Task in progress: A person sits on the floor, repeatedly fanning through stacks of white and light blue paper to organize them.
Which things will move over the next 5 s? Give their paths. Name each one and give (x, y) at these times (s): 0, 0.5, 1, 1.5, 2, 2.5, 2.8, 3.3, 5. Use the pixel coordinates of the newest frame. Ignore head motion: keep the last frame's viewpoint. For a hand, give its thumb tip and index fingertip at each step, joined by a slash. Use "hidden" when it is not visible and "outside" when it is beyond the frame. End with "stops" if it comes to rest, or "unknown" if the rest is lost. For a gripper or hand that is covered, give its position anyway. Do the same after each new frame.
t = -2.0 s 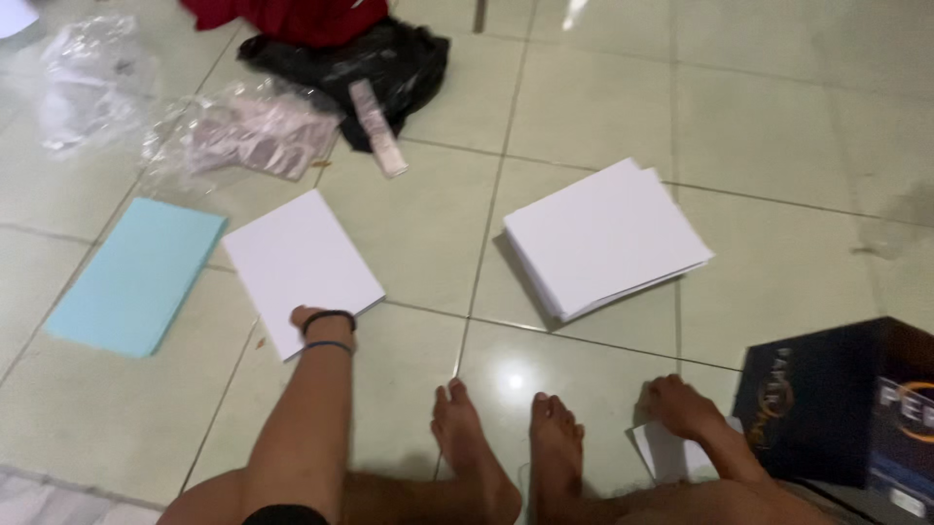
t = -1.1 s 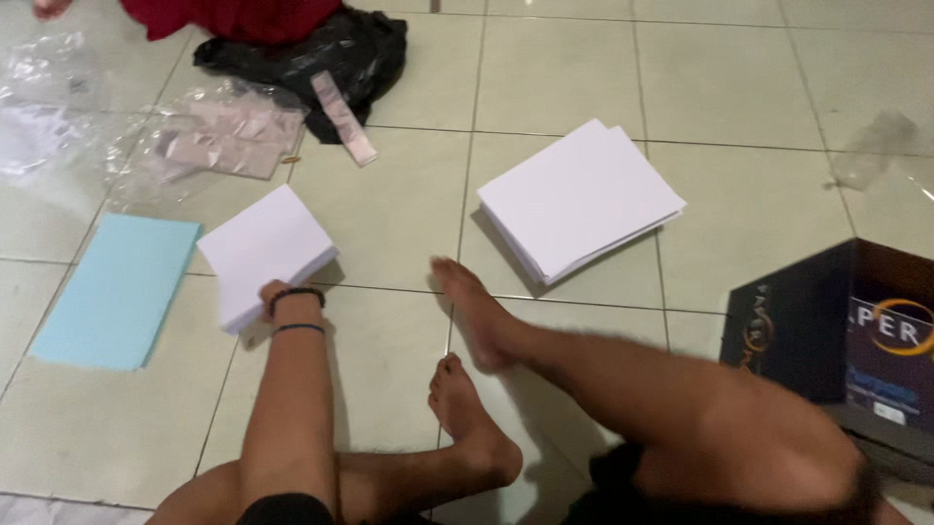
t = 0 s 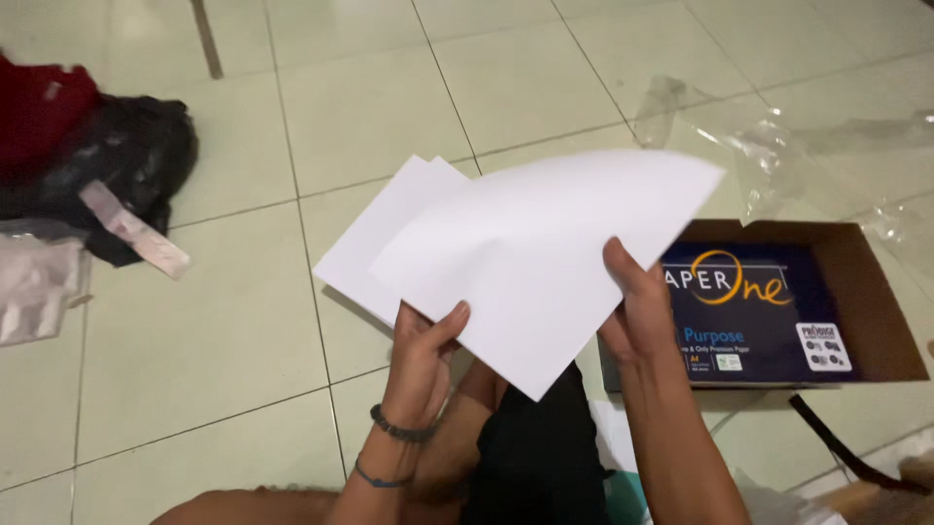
stack of white paper: (537, 255) (684, 266) (572, 241) (581, 250) (586, 254) (601, 241) (613, 241) (606, 245) (612, 257)
stack of light blue paper: (15, 342) (15, 342) (15, 342) (15, 342) (15, 342) (15, 342) (167, 207) (168, 186) (151, 187)
left hand: (469, 317)/(443, 277) (490, 347)/(476, 281) (508, 282)/(497, 269) (533, 266)/(502, 235) (516, 286)/(489, 258) (199, 307)/(200, 312) (184, 291)/(189, 314) (194, 254)/(201, 273) (164, 249)/(145, 242)
right hand: (609, 251)/(605, 221) (682, 317)/(705, 276) (601, 290)/(617, 269) (601, 285)/(628, 248) (611, 290)/(617, 271) (634, 279)/(626, 262) (637, 287)/(633, 255) (639, 284)/(644, 255) (658, 336)/(613, 276)

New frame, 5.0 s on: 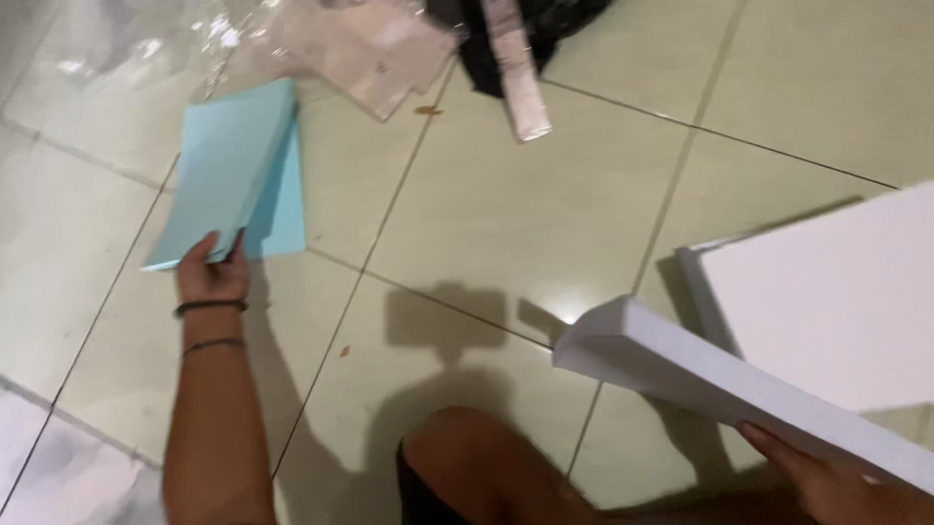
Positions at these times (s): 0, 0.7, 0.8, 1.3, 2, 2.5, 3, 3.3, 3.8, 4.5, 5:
stack of white paper: (737, 394) (520, 376) (534, 391) (540, 436) (781, 381) (716, 505) outside outside outside outside outside
stack of light blue paper: (226, 172) outside outside outside outside stops
left hand: (221, 233)/(202, 217) outside/(897, 298) outside outside (635, 474)/(619, 447) outside outside outside outside outside outside
right hand: (772, 513)/(741, 427) (633, 454)/(629, 412) (625, 453)/(619, 416) (646, 472)/(634, 415) (826, 496)/(823, 465) outside outside/(693, 520) outside/(671, 505) outside outside/(693, 492) outside

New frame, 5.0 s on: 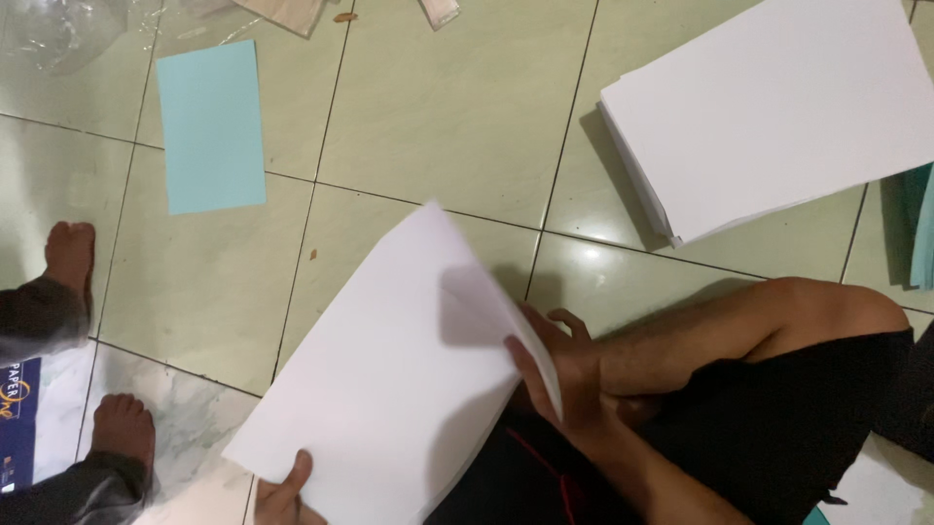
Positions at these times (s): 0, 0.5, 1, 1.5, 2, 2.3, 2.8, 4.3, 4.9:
stack of white paper: (394, 379) (388, 371) (446, 321) (426, 328) (428, 334) (401, 368) (394, 359) (435, 316) (459, 297)
left hand: (308, 458)/(293, 429) (293, 459)/(272, 437) (262, 288)/(265, 244) (406, 202)/(414, 252) (396, 218)/(413, 268) (353, 220)/(390, 259) (383, 227)/(390, 280) (397, 210)/(407, 265) (307, 223)/(340, 280)
right hand: (518, 347)/(524, 330) (515, 352)/(528, 322) (539, 329)/(558, 299) (566, 302)/(588, 283) (526, 333)/(562, 309) (503, 347)/(522, 316) (550, 329)/(555, 309) (595, 327)/(652, 293) (509, 380)/(530, 339)

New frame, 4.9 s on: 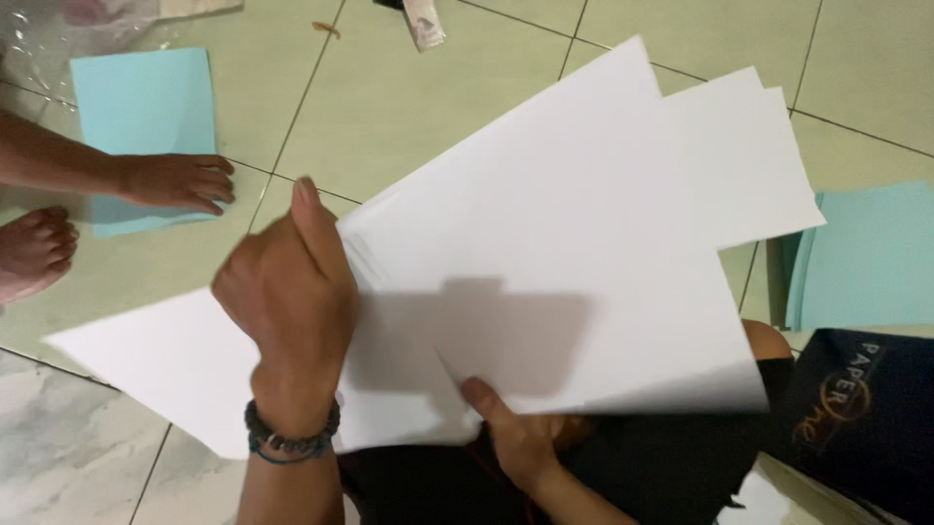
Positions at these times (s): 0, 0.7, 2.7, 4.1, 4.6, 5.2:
stack of white paper: (438, 299) (357, 338) (395, 346) (398, 356) stops
left hand: (309, 201)/(326, 266) (372, 200)/(372, 261) (391, 248)/(395, 285) (380, 249)/(389, 288) stops
right hand: (472, 386)/(491, 350) (507, 355)/(533, 341) (715, 418)/(652, 375) (674, 419)/(659, 420) (667, 395)/(690, 392) (680, 469)/(653, 385)

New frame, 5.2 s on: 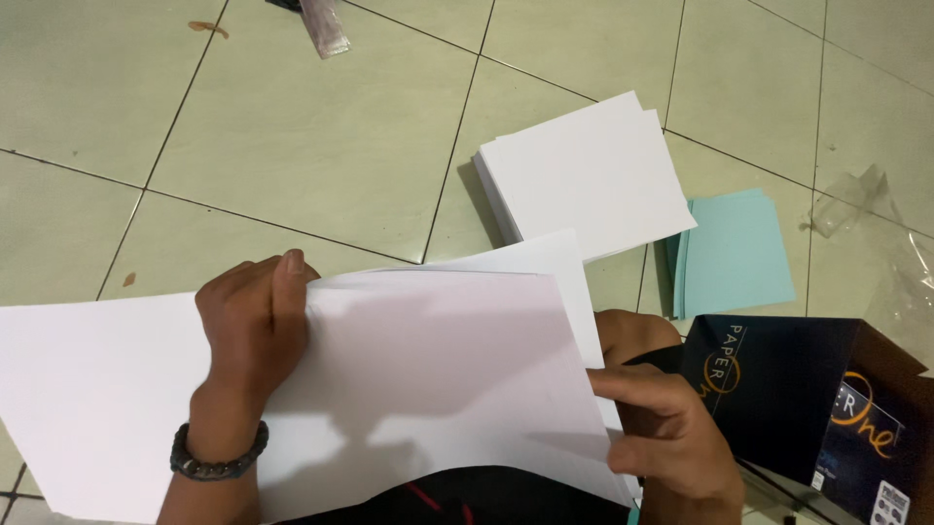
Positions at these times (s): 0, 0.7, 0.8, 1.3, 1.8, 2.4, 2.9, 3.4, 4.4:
right hand: (613, 464)/(582, 385) (598, 419)/(575, 375) (604, 432)/(572, 387) (598, 456)/(562, 395) (592, 426)/(567, 377) (596, 452)/(575, 382) (593, 464)/(571, 381) (592, 451)/(569, 382) (580, 398)/(574, 340)

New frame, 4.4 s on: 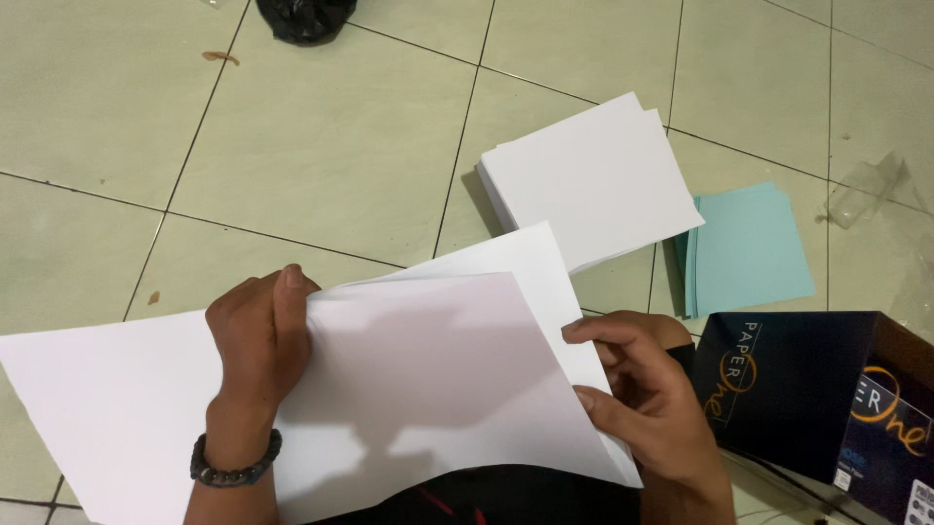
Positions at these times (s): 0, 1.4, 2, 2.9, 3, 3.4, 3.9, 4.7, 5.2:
right hand: (576, 401)/(570, 344) (603, 488)/(549, 393) (584, 468)/(541, 400) (580, 474)/(545, 402) (579, 460)/(556, 381) (587, 485)/(536, 406) (571, 484)/(535, 417) (564, 479)/(527, 414) (564, 469)/(530, 401)

